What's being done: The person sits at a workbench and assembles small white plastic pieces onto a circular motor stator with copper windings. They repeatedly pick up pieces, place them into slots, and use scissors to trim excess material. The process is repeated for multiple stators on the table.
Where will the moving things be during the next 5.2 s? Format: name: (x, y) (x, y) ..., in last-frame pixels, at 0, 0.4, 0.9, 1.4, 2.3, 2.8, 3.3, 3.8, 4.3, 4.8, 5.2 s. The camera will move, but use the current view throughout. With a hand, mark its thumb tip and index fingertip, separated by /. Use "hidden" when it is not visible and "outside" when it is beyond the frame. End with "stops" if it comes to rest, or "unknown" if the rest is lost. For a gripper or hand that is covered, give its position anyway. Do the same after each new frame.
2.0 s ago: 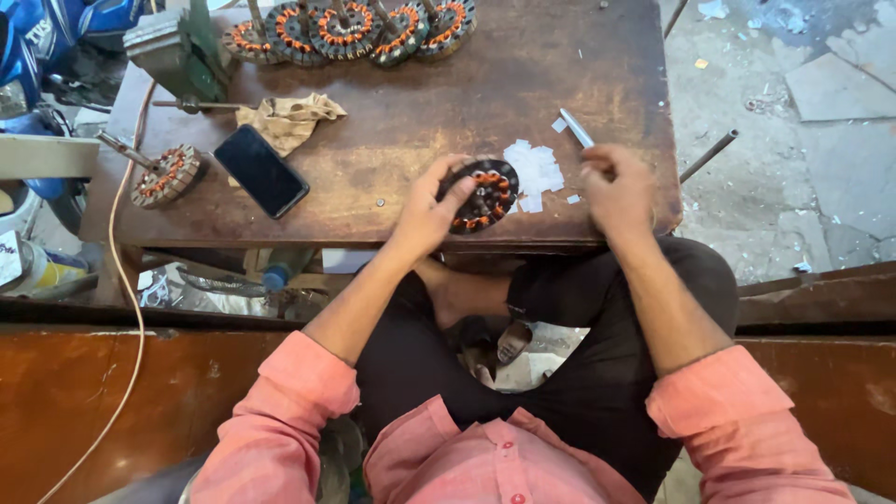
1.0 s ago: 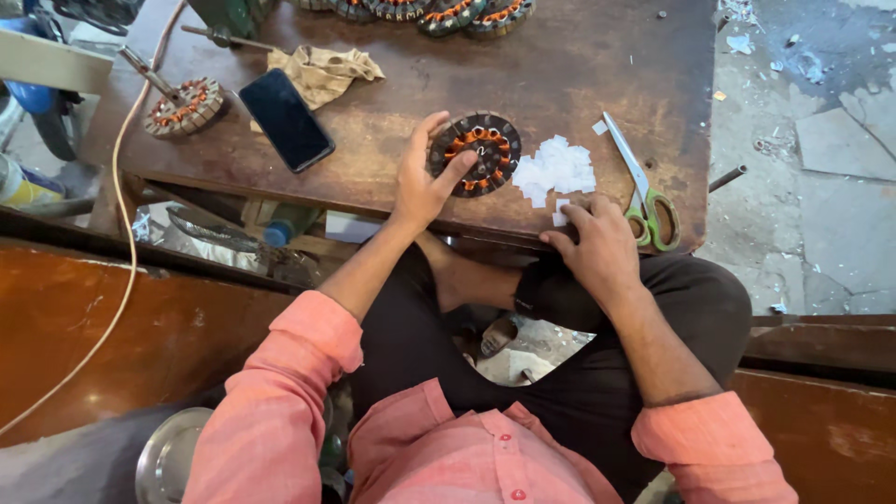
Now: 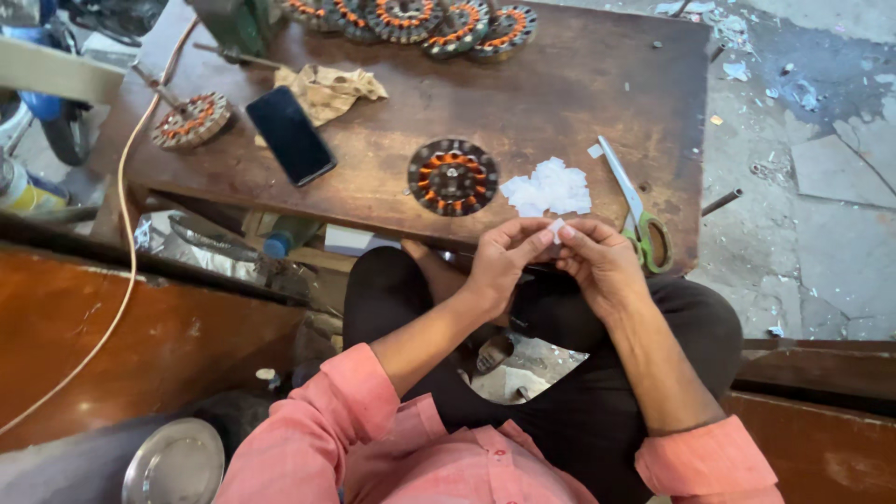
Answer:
green-handled scissors: (637, 210) (637, 210) (637, 210) (637, 210) (637, 210) (648, 199) (554, 255) (556, 250) (557, 252) (628, 194) (626, 199)
small white plastic insulation piece: (556, 230) (567, 223) (553, 230) (556, 231) (561, 227) (554, 218) (539, 212) (556, 217) (560, 224) (556, 232) (563, 237)
left hand: (546, 234)/(551, 225) (531, 213)/(534, 210) (542, 224)/(542, 217) (542, 236)/(546, 232) (554, 235)/(562, 226) (545, 224)/(552, 214) (533, 214)/(542, 205) (546, 216)/(555, 206) (548, 223)/(556, 212) (553, 239)/(557, 202) (559, 257)/(564, 216)
right hand: (569, 229)/(566, 226) (575, 223)/(571, 213) (566, 232)/(560, 216) (569, 229)/(574, 213) (569, 230)/(566, 223) (641, 232)/(661, 204) (535, 319)/(571, 233) (538, 319)/(581, 224) (542, 322)/(587, 226) (615, 247)/(647, 204) (575, 255)/(571, 246)

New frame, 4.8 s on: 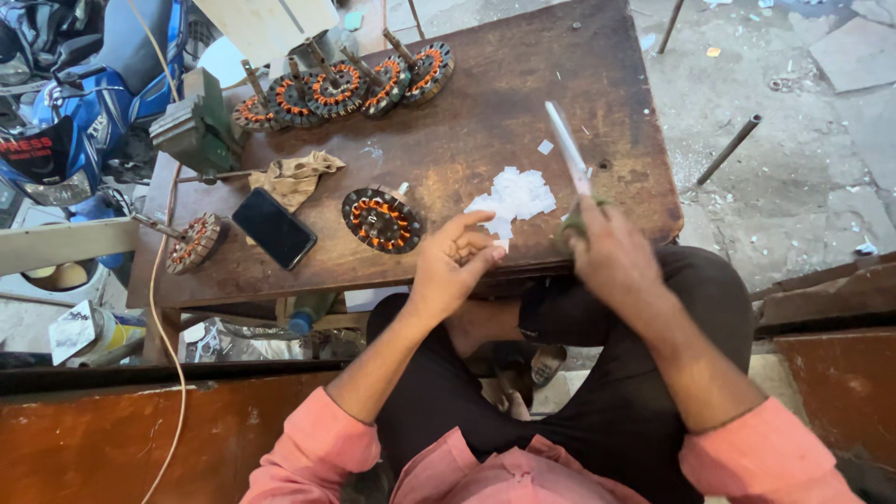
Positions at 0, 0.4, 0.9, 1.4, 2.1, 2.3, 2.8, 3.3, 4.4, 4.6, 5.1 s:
black motor stator with copper windings and shaft: (382, 220) (382, 220) (382, 220) (382, 220) (382, 220) (382, 220) (382, 220) (382, 220) (411, 224) (424, 221) (454, 240)
small white plastic insulation piece: (501, 245) (510, 248) (521, 251) (523, 253) (512, 257) (515, 243) hidden hidden hidden hidden (476, 258)
left hand: (499, 253)/(494, 217) (512, 267)/(504, 228) (508, 258)/(512, 248) (515, 261)/(519, 251) (507, 255)/(510, 257) (517, 264)/(495, 240) (637, 469)/(631, 443) (740, 484)/(739, 463) (401, 225)/(381, 204) (425, 217)/(413, 200) (456, 250)/(458, 221)
right hand: (568, 240)/(585, 191) (526, 261)/(520, 254) (535, 249)/(525, 243) (531, 249)/(525, 246) (516, 262)/(512, 246) (529, 247)/(531, 239) (543, 225)/(543, 221) (523, 213)/(522, 207) (540, 221)/(543, 211) (527, 227)/(529, 217) (485, 260)/(480, 255)

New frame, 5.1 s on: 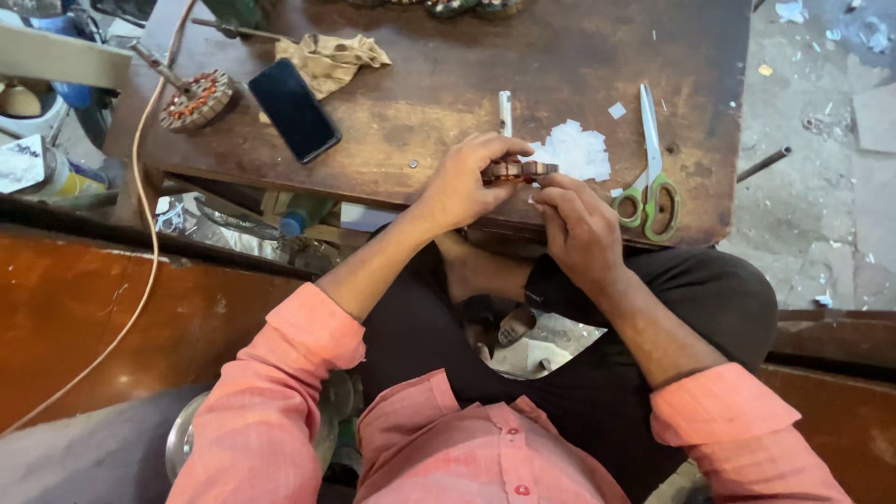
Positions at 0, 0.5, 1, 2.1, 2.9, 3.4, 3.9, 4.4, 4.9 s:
black motor stator with copper windings and shaft: (515, 171) (497, 172) (491, 179) (494, 176) (498, 173) stops
small white plastic insulation piece: (535, 197) (538, 161) (508, 201) (514, 183) (508, 181) (511, 177) (512, 178) hidden hidden
left hand: (510, 183)/(523, 151) (489, 179)/(480, 118) (487, 177)/(486, 153) (495, 190)/(505, 165) (496, 188)/(500, 166) stops
right hand: (544, 202)/(542, 195) (545, 164)/(549, 159) (522, 201)/(519, 195) (524, 193)/(522, 189) (524, 192)/(520, 181) stops

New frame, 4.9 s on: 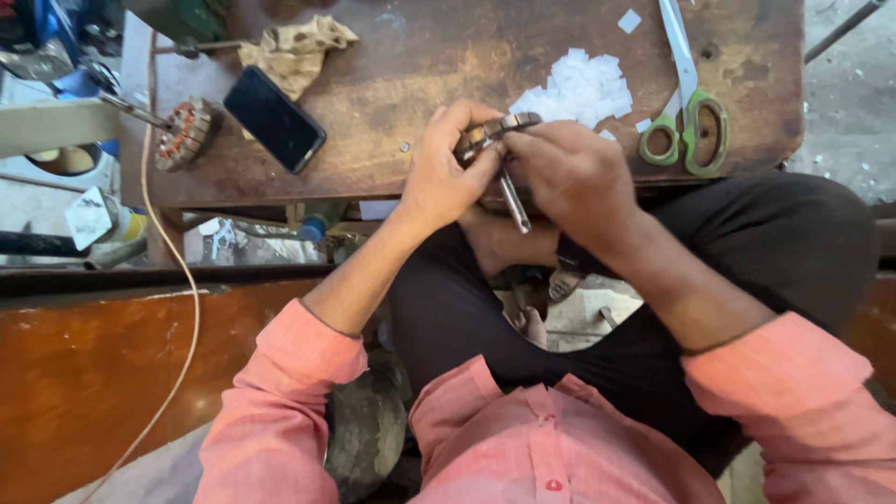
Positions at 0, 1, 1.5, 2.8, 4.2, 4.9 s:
left hand: (498, 148)/(496, 122) (505, 157)/(502, 120) (501, 152)/(507, 112) (518, 145)/(516, 101) (518, 148)/(530, 116) (509, 151)/(523, 123)
right hand: (520, 148)/(513, 137) (522, 145)/(529, 131) (524, 156)/(510, 130) (534, 141)/(539, 114) (540, 152)/(536, 137) (538, 155)/(528, 145)

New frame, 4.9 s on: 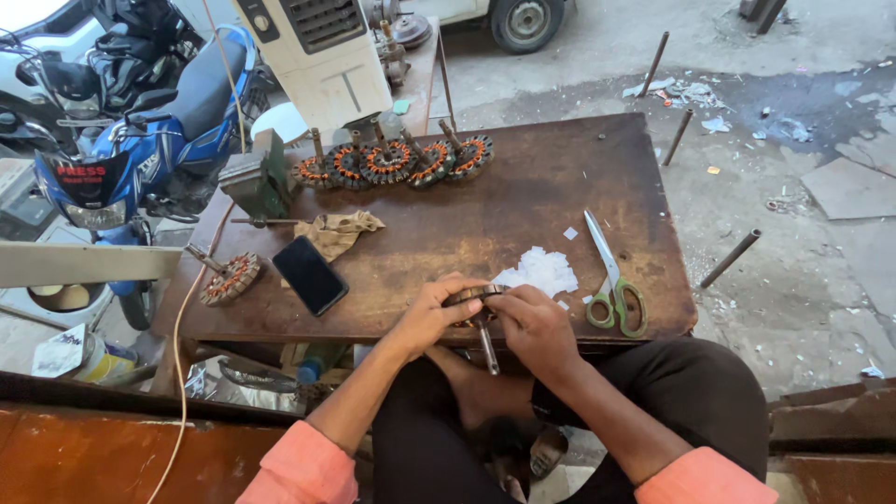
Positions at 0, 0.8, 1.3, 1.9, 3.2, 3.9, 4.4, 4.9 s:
small white plastic insulation piece: hidden (496, 283) (487, 310) (491, 309) (497, 303) (491, 303) (493, 296) (491, 295)
left hand: (480, 302)/(490, 284) (483, 323)/(460, 267) (470, 302)/(468, 279) (475, 308)/(482, 287) (479, 306)/(478, 285) stops
right hand: (501, 305)/(493, 298) (503, 286)/(507, 282) (498, 311)/(496, 308) (502, 308)/(499, 306) (504, 308)/(506, 304) (509, 311)/(498, 304) (507, 301)/(503, 294) (502, 301)/(496, 295)

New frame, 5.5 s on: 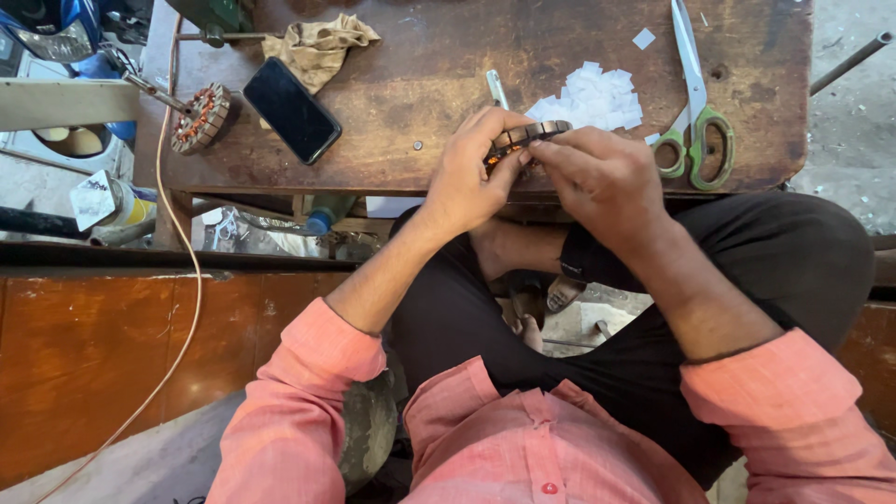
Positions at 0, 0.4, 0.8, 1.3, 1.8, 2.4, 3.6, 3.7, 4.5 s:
black motor stator with copper windings and shaft: (522, 139) (525, 139) (526, 134) (525, 136) (530, 132) (519, 135) (508, 137) (509, 141) (518, 181)
left hand: (522, 155)/(527, 128) (526, 156)/(533, 126) (531, 148)/(537, 112) (524, 154)/(532, 119) (523, 153)/(539, 120) (526, 150)/(536, 119) (511, 163)/(529, 126) (517, 162)/(533, 121) (514, 203)/(503, 164)
right hand: (545, 158)/(535, 146) (553, 146)/(551, 139) (551, 149)/(556, 138) (539, 151)/(549, 140) (544, 153)/(551, 138) (544, 156)/(554, 155) (547, 156)/(531, 145) (548, 156)/(534, 142) (536, 187)/(529, 155)

